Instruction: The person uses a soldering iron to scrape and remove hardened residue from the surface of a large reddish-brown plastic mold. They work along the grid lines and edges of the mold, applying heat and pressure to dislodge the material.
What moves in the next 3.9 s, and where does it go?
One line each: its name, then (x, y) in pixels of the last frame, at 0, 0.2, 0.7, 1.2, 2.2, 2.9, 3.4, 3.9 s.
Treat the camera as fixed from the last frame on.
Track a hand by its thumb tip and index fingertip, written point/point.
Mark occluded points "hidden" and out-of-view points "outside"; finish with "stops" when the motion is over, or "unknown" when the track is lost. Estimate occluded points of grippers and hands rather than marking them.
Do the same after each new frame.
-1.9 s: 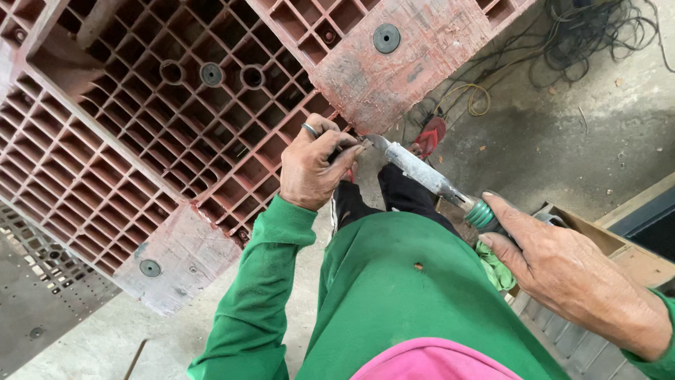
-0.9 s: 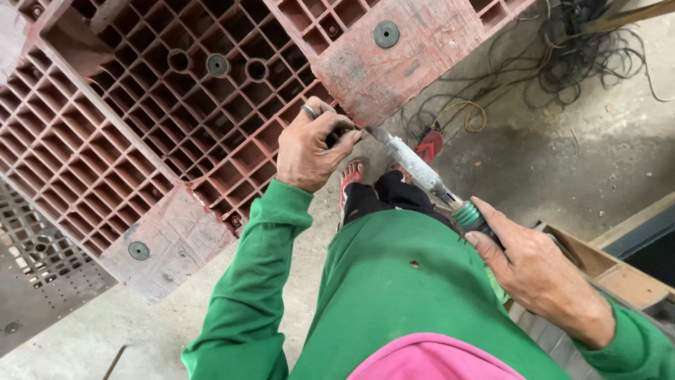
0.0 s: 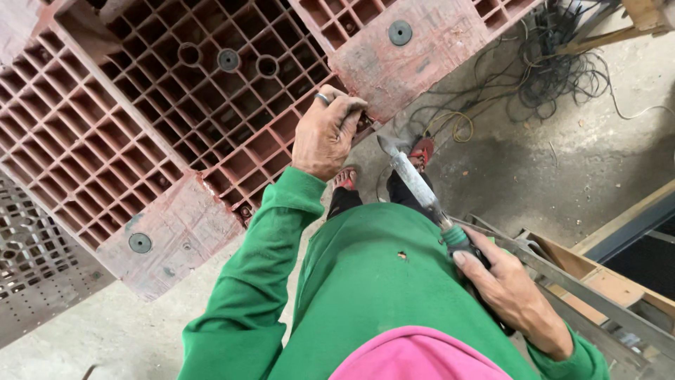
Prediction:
soldering iron with green and black handle: (447, 226) (442, 225) (432, 215) (426, 212) (419, 219) (437, 225) stops
left hand: (359, 113)/(362, 106) (358, 113)/(362, 105) (357, 118)/(363, 108) (357, 116)/(366, 107) (380, 117)/(382, 105) (446, 114)/(446, 106) (442, 111)/(438, 103) (440, 114)/(437, 105)
right hand: (456, 256)/(455, 225) (453, 264)/(453, 231) (448, 249)/(440, 221) (439, 245)/(432, 215) (427, 273)/(429, 227) (428, 275)/(443, 235) stops

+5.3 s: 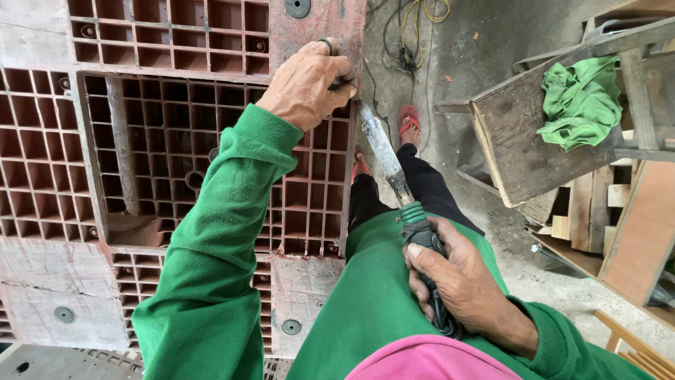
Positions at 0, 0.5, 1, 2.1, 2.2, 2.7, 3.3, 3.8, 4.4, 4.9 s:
soldering iron with green and black handle: (407, 202) (407, 203) (406, 203) (411, 201) (411, 200) (418, 193) (395, 104) (413, 35) (429, 126) (416, 151)
left hand: (355, 92)/(341, 83) (355, 93)/(343, 80) (356, 92)/(342, 81) (337, 78)/(337, 73) (334, 83)/(333, 76) (292, 77)/(296, 67) (258, 125)/(255, 115) (267, 143)/(263, 139) (255, 153)/(251, 151) (262, 154)/(249, 148)
right hand: (413, 249)/(406, 231) (410, 253)/(403, 232) (408, 253)/(402, 232) (411, 251)/(409, 238) (413, 251)/(411, 237) (425, 241)/(422, 213) (417, 157)/(411, 110) (466, 75)/(433, 22) (470, 160)/(446, 120) (452, 179)/(432, 148)

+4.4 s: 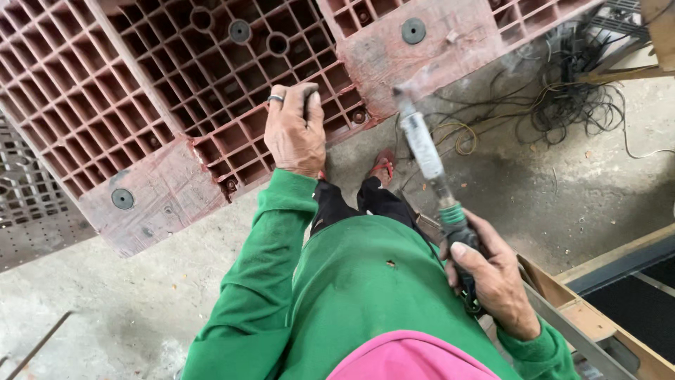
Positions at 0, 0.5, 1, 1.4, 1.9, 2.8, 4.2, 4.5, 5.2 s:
soldering iron with green and black handle: (447, 203) (424, 210) (429, 205) (432, 199) (434, 205) (426, 201) (423, 203) (416, 205) (367, 209)
left hand: (315, 93)/(313, 88) (316, 99)/(315, 85) (305, 98)/(308, 87) (298, 60)/(293, 42) (309, 62)/(304, 48) (304, 63)/(297, 52) (306, 57)/(304, 51) (303, 56)/(302, 49) (355, 29)/(359, 6)
right hand: (458, 248)/(458, 209) (438, 251)/(432, 218) (438, 246)/(443, 211) (444, 243)/(452, 202) (445, 247)/(450, 209) (441, 244)/(441, 204) (432, 237)/(434, 204) (415, 239)/(423, 206) (349, 227)/(358, 226)

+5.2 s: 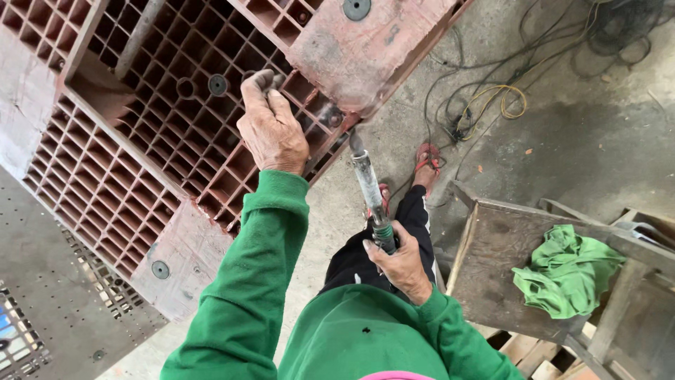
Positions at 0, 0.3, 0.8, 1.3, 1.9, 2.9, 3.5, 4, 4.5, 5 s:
soldering iron with green and black handle: (380, 222) (370, 211) (359, 209) (352, 217) (348, 217) (353, 211) (355, 211) (381, 218) (419, 207) (412, 201)
left hand: (272, 89)/(269, 73) (274, 78)/(276, 59) (277, 72)/(279, 52) (279, 69)/(281, 49) (282, 68)/(282, 47) (277, 70)/(278, 48) (275, 73)/(275, 51) (268, 79)/(267, 60) (263, 99)/(258, 83) (265, 103)/(258, 87)
right hand: (366, 244)/(377, 241) (354, 229)/(363, 222) (340, 230)/(347, 227) (336, 243)/(335, 244) (330, 243)/(331, 242) (332, 234)/(339, 232) (335, 234)/(341, 231) (366, 243)/(376, 229) (421, 238)/(427, 201) (417, 235)/(422, 192)

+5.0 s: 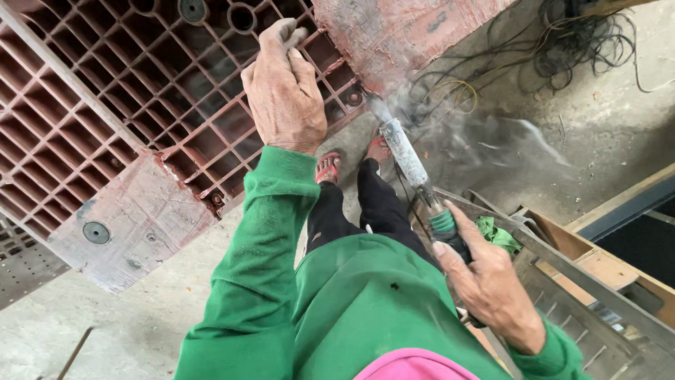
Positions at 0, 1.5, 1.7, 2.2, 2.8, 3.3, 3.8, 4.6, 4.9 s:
soldering iron with green and black handle: (437, 210) (451, 164) (464, 167) (522, 196) (518, 186) (340, 143) (299, 195) (324, 166) (329, 166)
left hand: (293, 49)/(288, 21) (271, 54)/(262, 27) (272, 51)/(263, 28) (291, 46)/(292, 34) (308, 69)/(279, 40) (388, 194)/(381, 173) (316, 247)/(318, 247) (339, 198)/(358, 212) (350, 191)/(368, 204)
right hand: (439, 249)/(447, 202) (462, 212)/(481, 152) (481, 212)/(482, 174) (523, 266)/(502, 207) (510, 240)/(516, 188) (379, 239)/(383, 172) outside outside outside

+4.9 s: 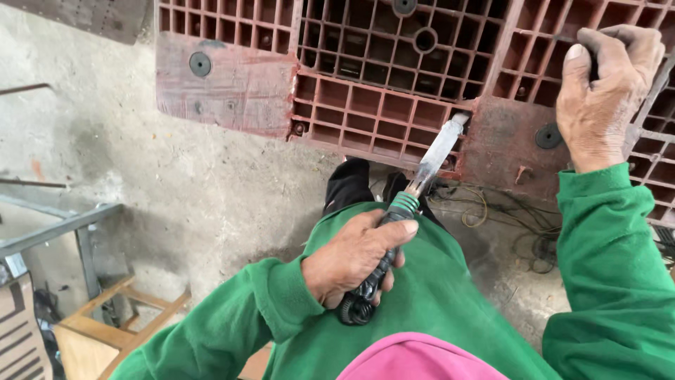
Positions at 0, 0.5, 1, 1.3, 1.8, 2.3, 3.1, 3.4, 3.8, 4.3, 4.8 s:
soldering iron with green and black handle: (411, 192) (412, 189) (410, 192) (411, 191) (408, 195) (408, 185) (443, 169) (446, 170) (447, 162) (449, 164) (443, 176)
left hand: (415, 227)/(403, 238) (406, 228)/(390, 234) (400, 242)/(392, 238) (396, 254)/(404, 234) (391, 255)/(399, 235) (403, 214)/(393, 256) (442, 184)/(441, 232) (446, 183)/(446, 231) (449, 175)/(449, 226) (445, 180)/(450, 230) (434, 199)/(439, 242)
right hand: (581, 69)/(582, 54) (583, 65)/(583, 47) (578, 68)/(577, 51) (579, 65)/(578, 50) (576, 64)/(574, 50) (570, 63)/(570, 49) (563, 65)/(564, 50) (557, 67)/(558, 52) (558, 65)/(560, 48) (561, 62)/(562, 47) (515, 97)/(525, 74)

